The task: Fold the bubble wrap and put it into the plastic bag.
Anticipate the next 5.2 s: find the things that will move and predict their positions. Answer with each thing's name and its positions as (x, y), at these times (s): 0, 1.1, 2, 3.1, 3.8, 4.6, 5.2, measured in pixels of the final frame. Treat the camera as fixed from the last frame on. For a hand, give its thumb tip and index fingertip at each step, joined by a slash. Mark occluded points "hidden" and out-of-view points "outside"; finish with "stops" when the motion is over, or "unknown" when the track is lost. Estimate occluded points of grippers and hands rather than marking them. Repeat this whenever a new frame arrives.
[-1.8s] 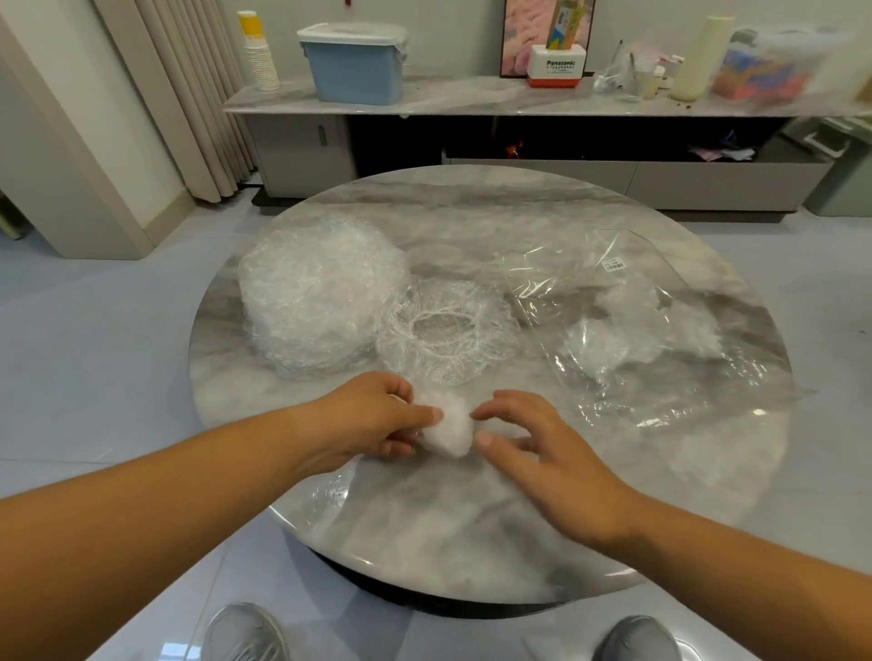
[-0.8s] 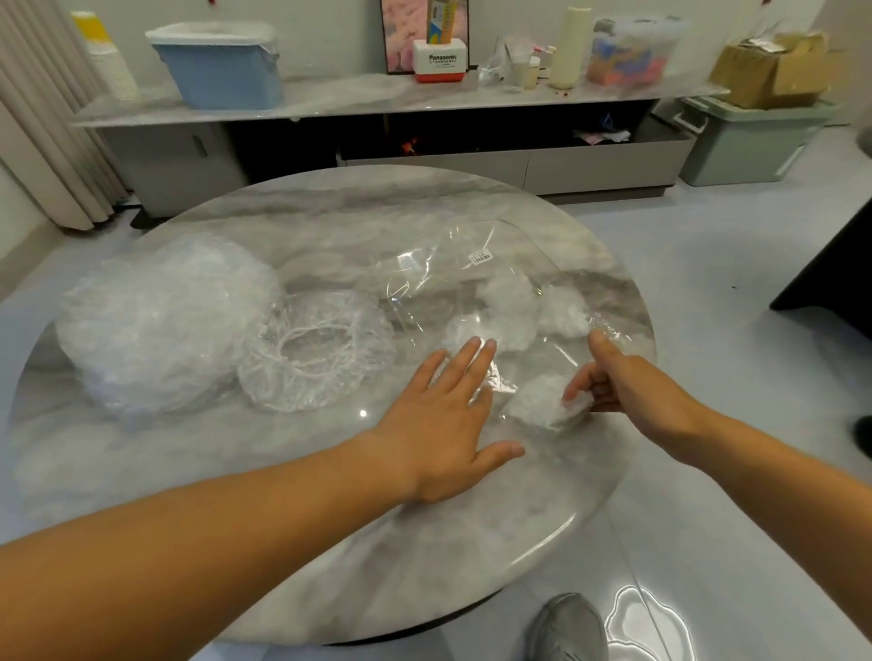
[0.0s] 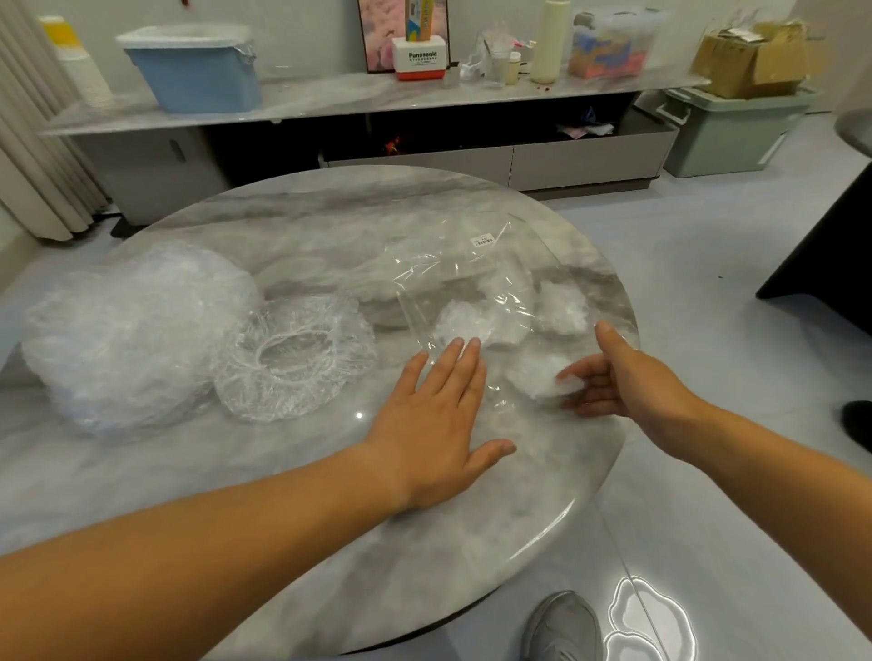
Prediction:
folded clear plastic wad: (542, 373) (516, 332) stops
clear elastic-rimmed plastic wrap: (294, 357) (294, 357) (294, 357) (289, 435) (324, 481) (330, 477) (320, 473)
left hand: (508, 439)/(483, 354) (493, 445)/(476, 375) (257, 446)/(241, 450) (239, 536)/(243, 437) (253, 446)/(263, 396) (296, 569)/(289, 529) (274, 481)/(254, 461)
right hand: (594, 322)/(557, 382) (588, 306)/(557, 339) (300, 436)/(318, 446) (300, 531)/(304, 506) (337, 519)/(388, 547) (340, 466)/(344, 499) (345, 495)/(346, 491)

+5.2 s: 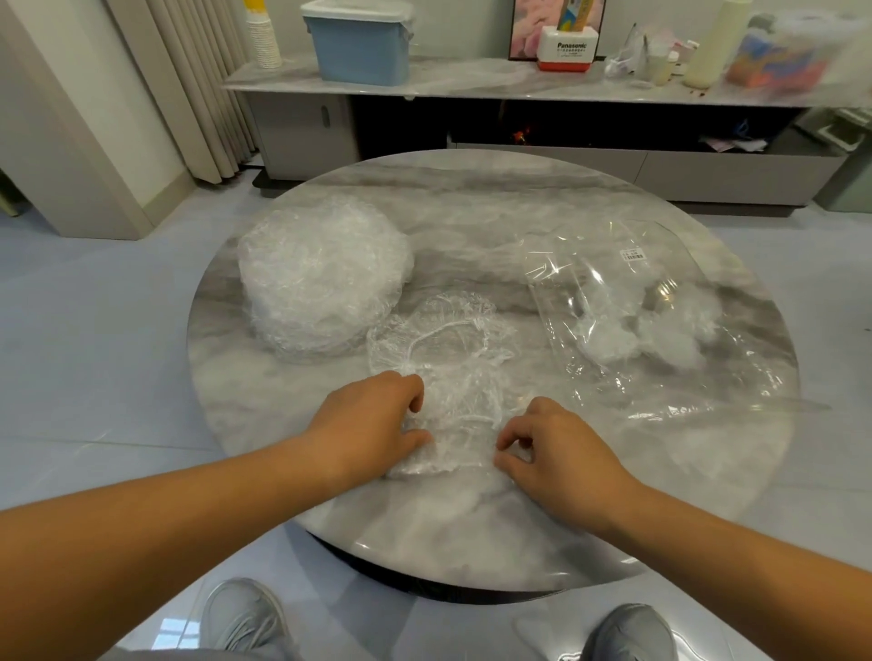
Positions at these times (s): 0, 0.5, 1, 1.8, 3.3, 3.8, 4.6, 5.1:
clear elastic-rimmed plastic wrap: (456, 429) (471, 436) (469, 439) (470, 442) (444, 442) (417, 463) (461, 458) (485, 457)
left hand: (433, 424)/(417, 404) (458, 428)/(446, 372) (465, 414)/(426, 352) (465, 416)/(422, 355) (442, 435)/(397, 407) (415, 437)/(388, 431) (467, 427)/(467, 428) (474, 448)/(472, 425)
right hand: (494, 453)/(493, 450) (491, 393)/(504, 359) (503, 372)/(503, 376) (490, 363)/(483, 389) (475, 459)/(471, 436) (461, 525)/(438, 473) (469, 551)/(448, 488) (507, 440)/(527, 425)

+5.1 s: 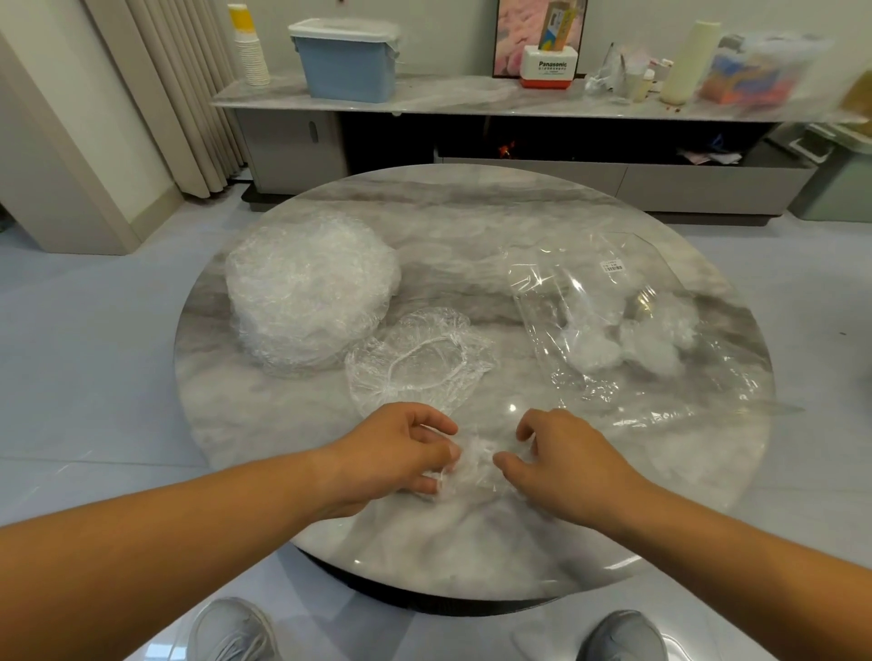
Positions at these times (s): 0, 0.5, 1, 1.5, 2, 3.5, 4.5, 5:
clear elastic-rimmed plastic wrap: (471, 466) (474, 460) (451, 459) (432, 470) (440, 448) (649, 429) (622, 367) (616, 356)
left hand: (461, 458)/(458, 435) (464, 453)/(457, 432) (454, 400)/(457, 418) (450, 444)/(425, 416) (431, 436)/(419, 422) (613, 447)/(594, 378) (628, 472)/(612, 383) (622, 472)/(608, 385)
right hand: (492, 449)/(513, 434) (495, 441)/(510, 429) (455, 488)/(444, 446) (443, 545)/(429, 488) (466, 454)/(457, 437) (707, 359)/(650, 423) (687, 335)/(616, 370) (688, 330)/(637, 362)

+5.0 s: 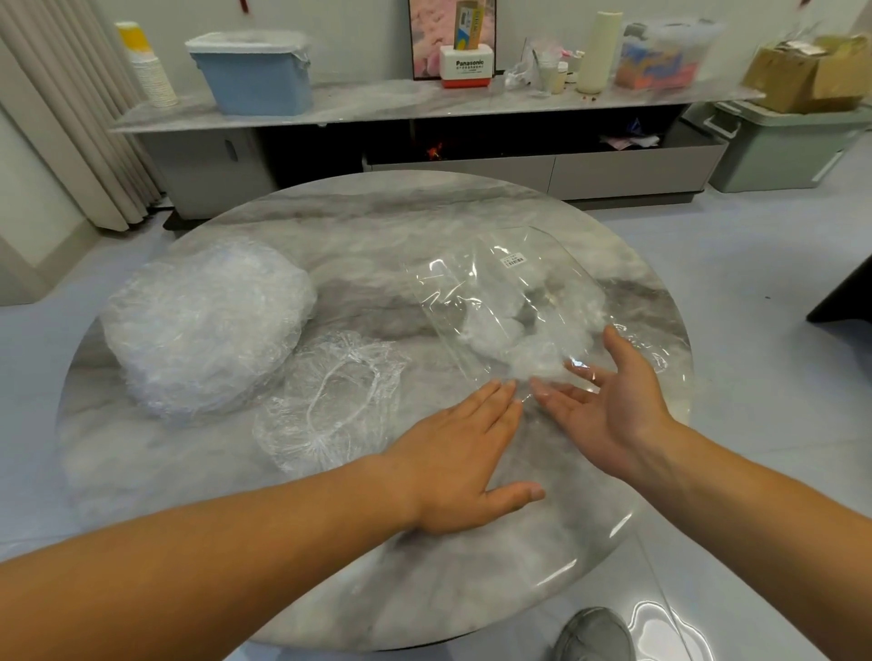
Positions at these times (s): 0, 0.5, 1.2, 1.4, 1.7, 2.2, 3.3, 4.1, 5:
clear elastic-rimmed plastic wrap: (537, 357) (516, 344) stops
clear elastic-rimmed plastic wrap: (332, 401) (332, 401) (332, 401) (326, 420) (325, 433) (345, 453) (362, 457) (356, 472) (328, 504)
left hand: (537, 485)/(522, 391) (527, 487)/(532, 411) (301, 521)/(307, 482) (288, 534)/(305, 502) (298, 528)/(306, 464) (309, 491)/(296, 499) (323, 473)/(328, 441) (323, 454)/(283, 404) (320, 497)/(269, 490)
right hand: (595, 325)/(554, 361) (601, 354)/(578, 380) (326, 503)/(351, 506) (346, 507)/(362, 513) (352, 492)/(389, 493) (369, 472)/(365, 486) (367, 474)/(358, 468) (361, 441)/(357, 442) (345, 544)/(338, 501)

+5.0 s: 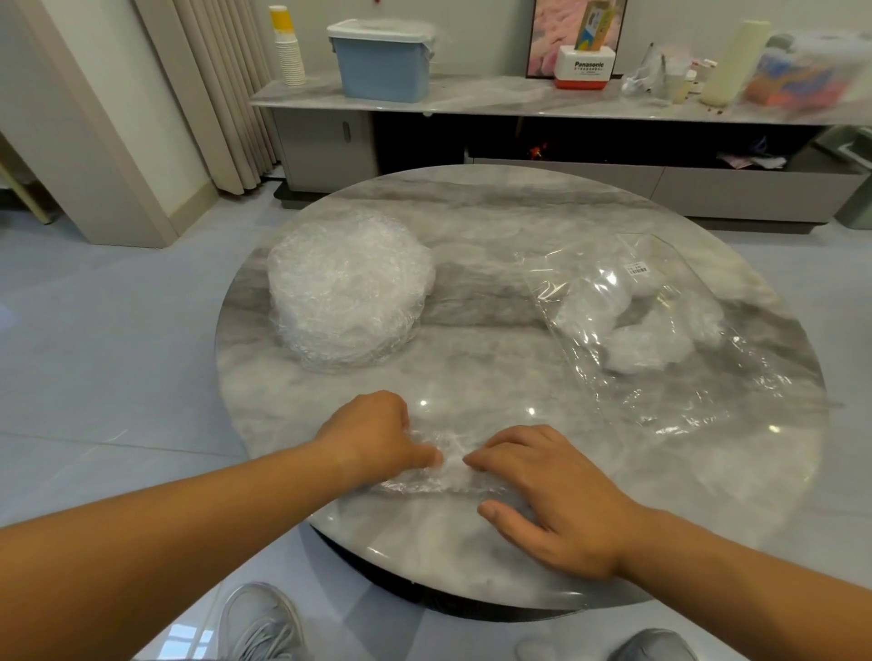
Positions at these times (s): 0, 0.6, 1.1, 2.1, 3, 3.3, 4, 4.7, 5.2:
clear elastic-rimmed plastic wrap: (444, 465) (439, 464) (485, 467) (497, 463) (492, 467) (466, 464) (468, 476) (532, 404) (704, 375)
left hand: (444, 456)/(399, 440) (447, 436)/(427, 434) (471, 442)/(473, 448) (480, 436)/(488, 444) (503, 428)/(506, 451) (487, 435)/(487, 442) (480, 451)/(454, 438) (529, 384)/(519, 383) (661, 398)/(647, 398)
right hand: (482, 499)/(467, 462) (471, 525)/(453, 483) (502, 513)/(490, 471) (513, 512)/(498, 481) (503, 476)/(474, 455) (492, 522)/(464, 468) (488, 549)/(470, 495) (573, 388)/(543, 399) (769, 334)/(716, 376)

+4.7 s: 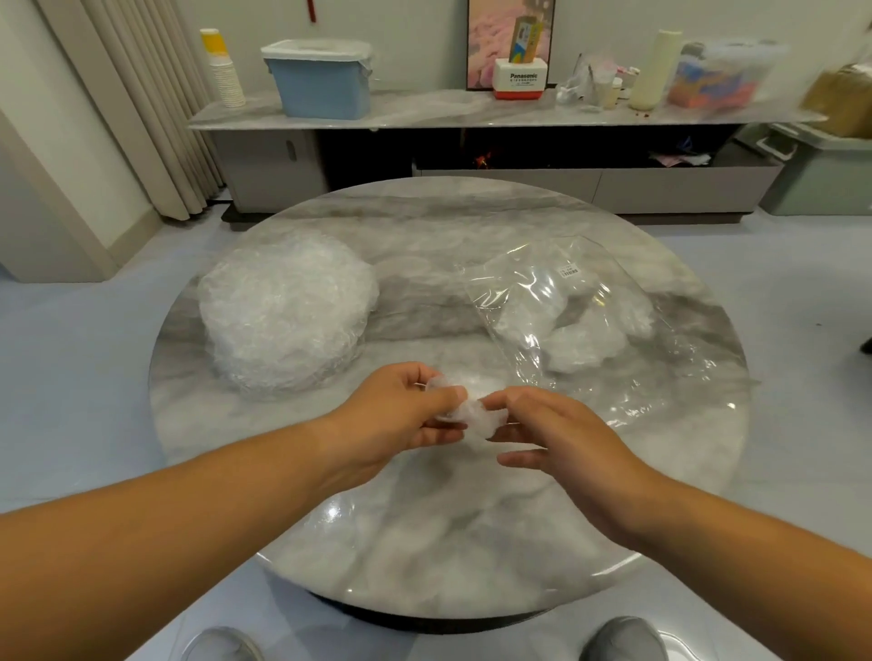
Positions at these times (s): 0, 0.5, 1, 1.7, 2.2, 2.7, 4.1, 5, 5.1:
clear elastic-rimmed plastic wrap: (471, 413) (631, 369) (626, 440) (554, 372) (544, 363) stops
clear crinkled plastic wrap: hidden hidden hidden hidden hidden hidden (264, 309) (403, 413) (404, 418)
left hand: (464, 393)/(455, 393) (587, 395)/(579, 396) (609, 473)/(578, 394) (618, 479)/(593, 393) (588, 475)/(577, 400) (573, 476)/(575, 411) (300, 363)/(302, 321) (368, 497)/(381, 428) (370, 482)/(376, 419)
right hand: (502, 394)/(474, 408) (680, 326)/(639, 369) (681, 368)/(646, 430) (640, 330)/(558, 380) (632, 347)/(590, 382) (637, 344)/(587, 377) (358, 370)/(357, 370) (446, 449)/(437, 458) (442, 437)/(452, 461)

